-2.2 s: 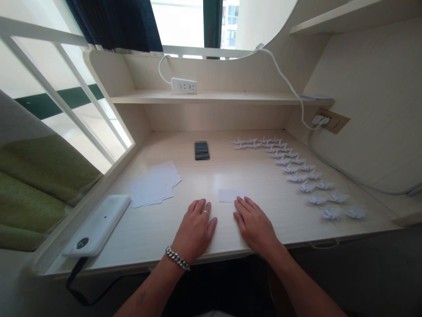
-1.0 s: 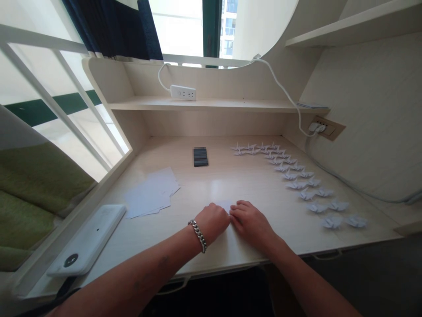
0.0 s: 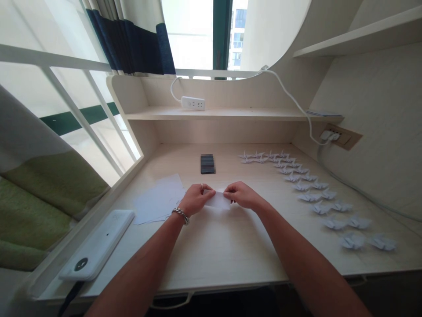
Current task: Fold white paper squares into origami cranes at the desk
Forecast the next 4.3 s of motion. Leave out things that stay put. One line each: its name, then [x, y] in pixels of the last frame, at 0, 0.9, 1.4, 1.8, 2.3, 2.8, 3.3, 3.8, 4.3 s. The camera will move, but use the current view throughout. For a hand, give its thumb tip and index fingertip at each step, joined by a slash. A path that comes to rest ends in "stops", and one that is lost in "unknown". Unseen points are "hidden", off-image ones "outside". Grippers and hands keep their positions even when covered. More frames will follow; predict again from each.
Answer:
folded white paper: [218, 200] [215, 201] [222, 198] [216, 191] [217, 188] [213, 193] stops
left hand: [215, 192]/[213, 196] [212, 194]/[213, 197] [202, 191]/[202, 195] [213, 192]/[209, 193] [204, 183]/[201, 187] [209, 190]/[207, 191] [209, 189]/[209, 192] [206, 185]/[205, 187] [209, 189]/[208, 189]
right hand: [225, 195]/[226, 200] [217, 196]/[218, 199] [226, 192]/[227, 195] [226, 181]/[225, 186] [222, 186]/[225, 188] [221, 187]/[223, 187] [224, 182]/[223, 185] [219, 188]/[220, 190] [219, 189]/[220, 190]

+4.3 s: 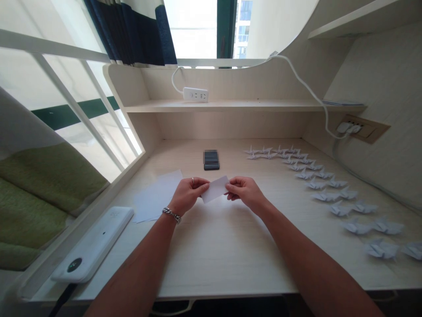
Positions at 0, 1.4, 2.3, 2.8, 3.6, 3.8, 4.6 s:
folded white paper: [215, 189] [212, 198] [208, 200] stops
left hand: [212, 186]/[212, 185] [219, 192]/[216, 194] [216, 193]/[216, 192] [217, 192]/[217, 192] [216, 194]/[217, 197] [217, 194]/[218, 193] [218, 193]/[218, 190]
right hand: [224, 186]/[225, 187] [221, 190]/[221, 192] [224, 193]/[220, 187] [224, 193]/[221, 189] [223, 189]/[218, 190] [218, 193]/[216, 193] [219, 191]/[218, 192]

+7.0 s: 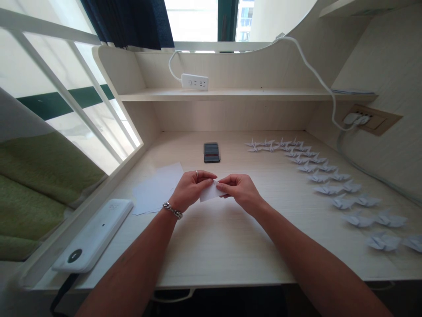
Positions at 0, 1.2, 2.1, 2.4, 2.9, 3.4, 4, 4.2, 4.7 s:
left hand: [215, 180]/[216, 179] [218, 186]/[215, 181] [214, 182]/[215, 180] [218, 184]/[216, 183] [216, 186]/[214, 187] [215, 184]/[213, 186] [215, 186]/[213, 188] stops

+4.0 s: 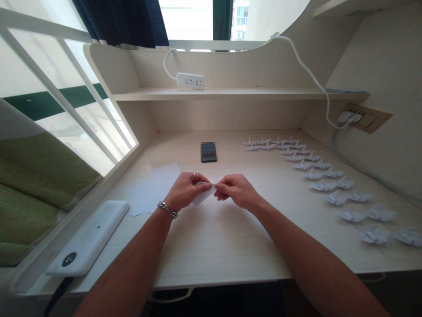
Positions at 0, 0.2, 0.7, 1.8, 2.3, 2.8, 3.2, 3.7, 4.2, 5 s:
folded white paper: [204, 195] [206, 195] [208, 193] [208, 190] [208, 188] [208, 189] [200, 181] [207, 202] [210, 190] [204, 189]
left hand: [212, 185]/[210, 187] [213, 187]/[212, 190] [214, 182]/[212, 188] [214, 181]/[210, 182] [210, 174]/[208, 173] [214, 179]/[207, 174] [202, 171]/[195, 168] [213, 190]/[213, 195] [211, 180]/[210, 183] [208, 179]/[205, 183]
right hand: [213, 185]/[216, 192] [214, 187]/[215, 191] [215, 185]/[215, 188] [215, 184]/[217, 188] [216, 182]/[218, 187] [218, 186]/[219, 189] [222, 180]/[222, 183] [217, 190]/[217, 193] [222, 182]/[223, 185] [219, 182]/[219, 184]

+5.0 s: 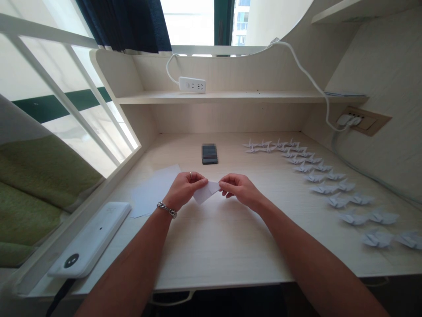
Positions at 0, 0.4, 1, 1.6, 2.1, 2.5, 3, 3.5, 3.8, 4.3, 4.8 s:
folded white paper: [206, 191] [209, 185] [218, 185] [214, 189] [211, 192] [210, 191] [212, 195] [211, 192] stops
left hand: [210, 181]/[207, 185] [214, 187]/[213, 170] [217, 189]/[216, 184] [214, 187]/[214, 184] [211, 185]/[211, 182] [210, 185]/[210, 182] [216, 189]/[215, 185] [217, 183]/[214, 180] [217, 184]/[215, 181] [212, 179]/[214, 177] [215, 182]/[211, 177]

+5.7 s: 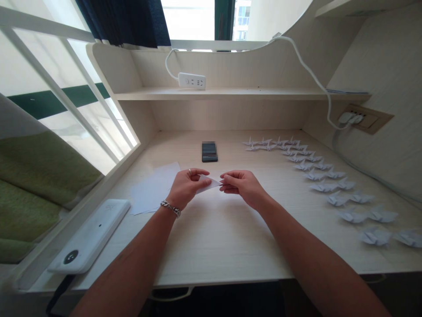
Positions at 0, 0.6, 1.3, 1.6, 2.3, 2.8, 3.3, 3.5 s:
right hand: [221, 176]/[220, 177] [216, 186]/[217, 185] [215, 185]/[217, 185] [216, 184]/[216, 185] [215, 185]/[214, 183] [217, 179]/[217, 187] [223, 173]/[224, 182] [217, 182]/[219, 190]

